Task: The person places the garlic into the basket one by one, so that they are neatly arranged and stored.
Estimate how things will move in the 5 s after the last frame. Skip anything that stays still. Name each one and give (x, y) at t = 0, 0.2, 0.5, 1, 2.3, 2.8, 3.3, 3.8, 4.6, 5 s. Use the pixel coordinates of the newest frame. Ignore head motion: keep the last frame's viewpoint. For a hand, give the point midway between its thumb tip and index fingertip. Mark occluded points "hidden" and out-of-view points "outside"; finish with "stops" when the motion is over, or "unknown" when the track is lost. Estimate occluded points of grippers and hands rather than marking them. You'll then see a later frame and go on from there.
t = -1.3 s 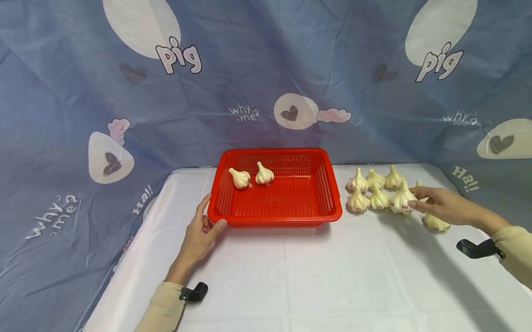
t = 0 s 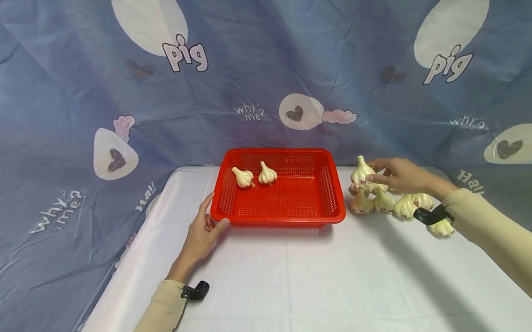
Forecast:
white garlic bulb: (362, 174) (359, 171) (350, 168) (334, 164) (301, 164) (298, 166) (292, 168) (290, 169) (287, 173) (287, 174)
right hand: (361, 173) (357, 170) (348, 168) (331, 164) (297, 165) (294, 166) (288, 168) (287, 169) (285, 174) (284, 175)

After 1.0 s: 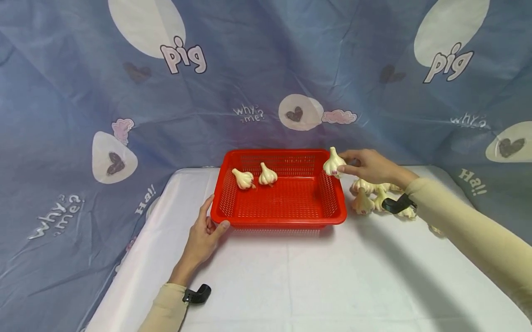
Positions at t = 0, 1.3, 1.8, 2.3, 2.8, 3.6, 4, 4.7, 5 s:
white garlic bulb: (334, 164) (301, 165) (298, 167) (293, 168) (290, 170) (287, 174) stops
right hand: (331, 164) (298, 166) (294, 166) (288, 169) (287, 170) (285, 175) stops

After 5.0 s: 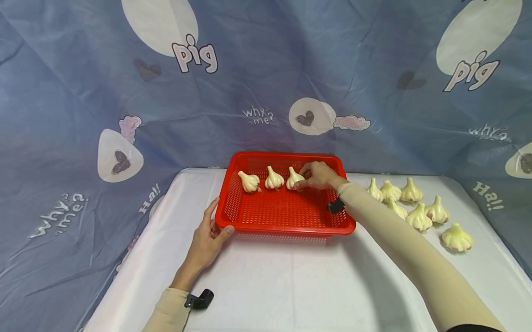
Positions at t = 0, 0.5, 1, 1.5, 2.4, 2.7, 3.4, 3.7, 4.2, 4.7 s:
right hand: (292, 181) (291, 181) (291, 182) (292, 182) (294, 179) (299, 173) (335, 170) (370, 180) (424, 195) (454, 212)

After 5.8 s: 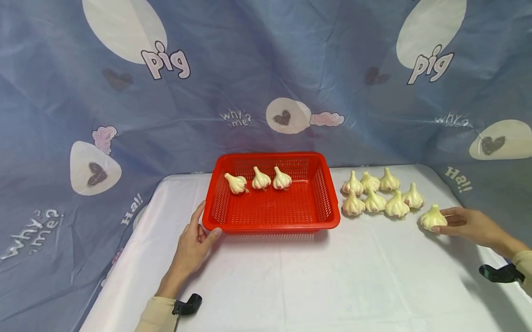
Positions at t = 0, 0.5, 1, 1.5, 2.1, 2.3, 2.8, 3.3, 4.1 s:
white garlic bulb: (433, 219) (432, 221) (431, 221) (430, 222) (416, 209) (412, 205) (404, 197) (386, 189) (364, 170)
right hand: (432, 220) (430, 221) (429, 223) (428, 222) (415, 211) (411, 208) (404, 200) (386, 191) (365, 175)

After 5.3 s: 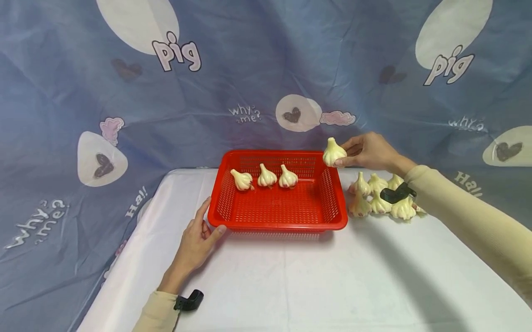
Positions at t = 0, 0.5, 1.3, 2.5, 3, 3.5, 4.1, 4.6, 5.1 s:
white garlic bulb: (334, 154) (329, 159) (319, 164) (312, 168) (310, 169) (310, 172) stops
right hand: (331, 159) (326, 164) (317, 168) (309, 172) (309, 174) stops

